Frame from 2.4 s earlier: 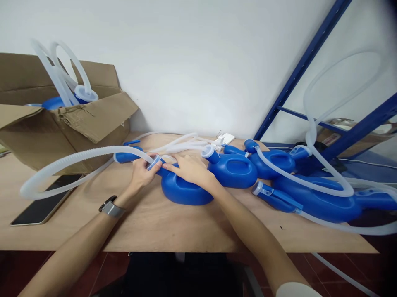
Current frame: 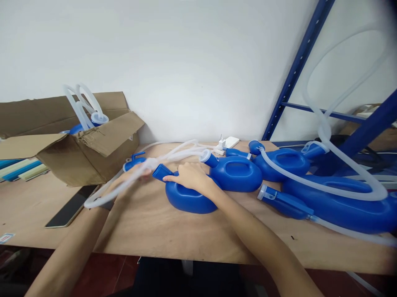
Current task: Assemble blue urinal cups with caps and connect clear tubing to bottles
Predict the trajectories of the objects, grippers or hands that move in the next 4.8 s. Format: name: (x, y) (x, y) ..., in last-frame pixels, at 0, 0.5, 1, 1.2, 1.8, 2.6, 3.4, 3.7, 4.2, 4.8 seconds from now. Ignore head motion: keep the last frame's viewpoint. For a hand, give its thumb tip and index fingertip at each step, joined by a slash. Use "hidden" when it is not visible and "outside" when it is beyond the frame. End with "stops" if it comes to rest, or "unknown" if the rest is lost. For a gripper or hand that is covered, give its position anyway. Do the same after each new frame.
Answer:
clear tube with white cap: (115, 191) (123, 183) (123, 183) (123, 183) (123, 183) (123, 183) (123, 183) (118, 176) (84, 132) (83, 167)
white plastic ring: hidden hidden (141, 189) (138, 178) (155, 174) hidden (155, 175) (155, 175) (155, 175) hidden
right hand: (162, 177)/(180, 179) (163, 178)/(181, 180) (164, 178)/(181, 180) (163, 178)/(178, 178) (163, 181)/(178, 181) (164, 181)/(170, 178) (164, 182)/(175, 178) (163, 182)/(176, 179) (166, 184)/(173, 178) (166, 181)/(171, 163)

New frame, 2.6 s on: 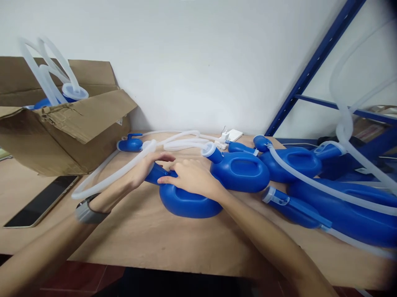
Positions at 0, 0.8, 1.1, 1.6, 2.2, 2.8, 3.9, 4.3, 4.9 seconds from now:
blue urinal bottle: (189, 196) (188, 196) (189, 197) (191, 196) (191, 195) (191, 197) (192, 188) (190, 186) (190, 185)
clear tube with white cap: (109, 180) (109, 180) (101, 172) (1, 101) (13, 166) (44, 183) (11, 151) (13, 147) (14, 135)
left hand: (166, 151)/(174, 160) (134, 134)/(135, 143) (152, 154)/(152, 141) (135, 143)/(134, 139) (142, 157)/(159, 154) (156, 163)/(164, 158) (169, 150)/(160, 151) (173, 154)/(151, 142) unknown
right hand: (157, 178)/(165, 174) (157, 180)/(171, 174) (156, 180)/(173, 175) (160, 182)/(168, 174) (160, 179)/(167, 156) (160, 177)/(165, 161) (176, 157)/(174, 167) (173, 160)/(174, 168) (172, 162)/(172, 166)

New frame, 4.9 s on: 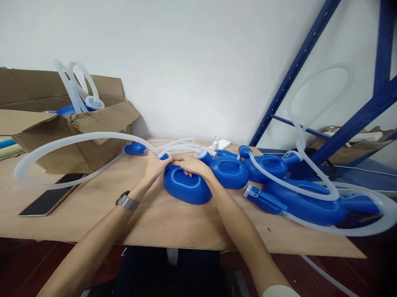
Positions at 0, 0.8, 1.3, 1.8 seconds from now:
clear tube with white cap: (75, 134) (77, 126) (75, 133) (78, 136)

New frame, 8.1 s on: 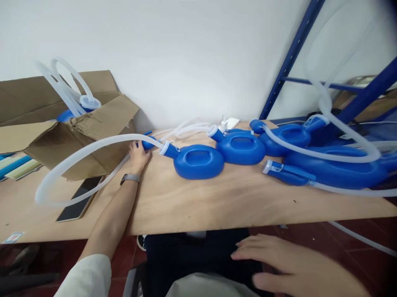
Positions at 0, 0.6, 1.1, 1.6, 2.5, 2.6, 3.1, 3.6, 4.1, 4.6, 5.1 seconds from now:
blue urinal bottle: (241, 148) (241, 148) (241, 148) (241, 148) (241, 148) (241, 148) (241, 148) (241, 148) (241, 148) (237, 147) (220, 146)
clear tube with white cap: (192, 128) (192, 128) (192, 128) (192, 128) (192, 128) (192, 128) (192, 128) (192, 128) (192, 128) (192, 128) (180, 132)
left hand: (149, 151)/(142, 140) (148, 152)/(141, 139) (149, 151)/(140, 140) (149, 150)/(139, 140) (151, 149)/(141, 139) stops

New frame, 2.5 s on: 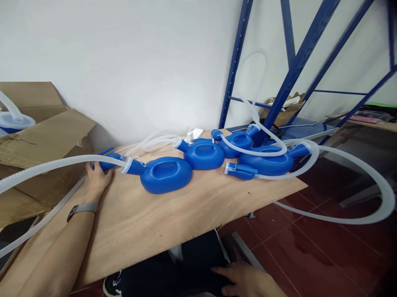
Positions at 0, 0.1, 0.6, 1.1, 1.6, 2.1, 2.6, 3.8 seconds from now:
blue urinal cup: (109, 161) (110, 161) (110, 161) (110, 158) (110, 160) (112, 158) hidden (136, 152)
blue urinal bottle: (203, 154) (203, 154) (203, 154) (203, 154) (203, 154) (201, 154) (188, 155) (176, 153)
clear tube with white cap: (158, 141) (158, 141) (158, 141) (158, 141) (158, 141) (158, 141) (145, 146) (135, 141)
right hand: (224, 295)/(211, 268) (223, 295)/(211, 268) (224, 295)/(211, 268) (224, 295)/(211, 269) (209, 283)/(195, 267) (194, 153)/(193, 137) (170, 153)/(172, 137) (153, 150)/(158, 134)

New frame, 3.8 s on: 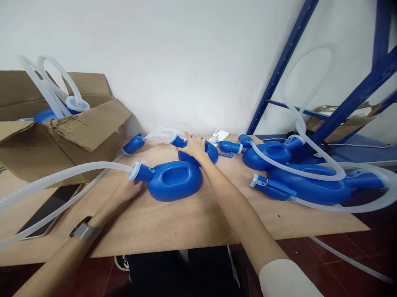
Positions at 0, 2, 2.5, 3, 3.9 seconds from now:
blue urinal bottle: (174, 181) (127, 160) (139, 143) (147, 138) (147, 138)
clear tube with white cap: (53, 178) (24, 154) (55, 146) (70, 145) (70, 145)
blue urinal bottle: (198, 153) (249, 201) (240, 193) (231, 181) (210, 174)
clear tube with white cap: (163, 134) (202, 162) (191, 178) (188, 174) (178, 152)
right hand: (177, 146)/(184, 131) (222, 186)/(234, 171) (227, 196)/(230, 171) (226, 179)/(221, 158) (197, 154)/(198, 142)

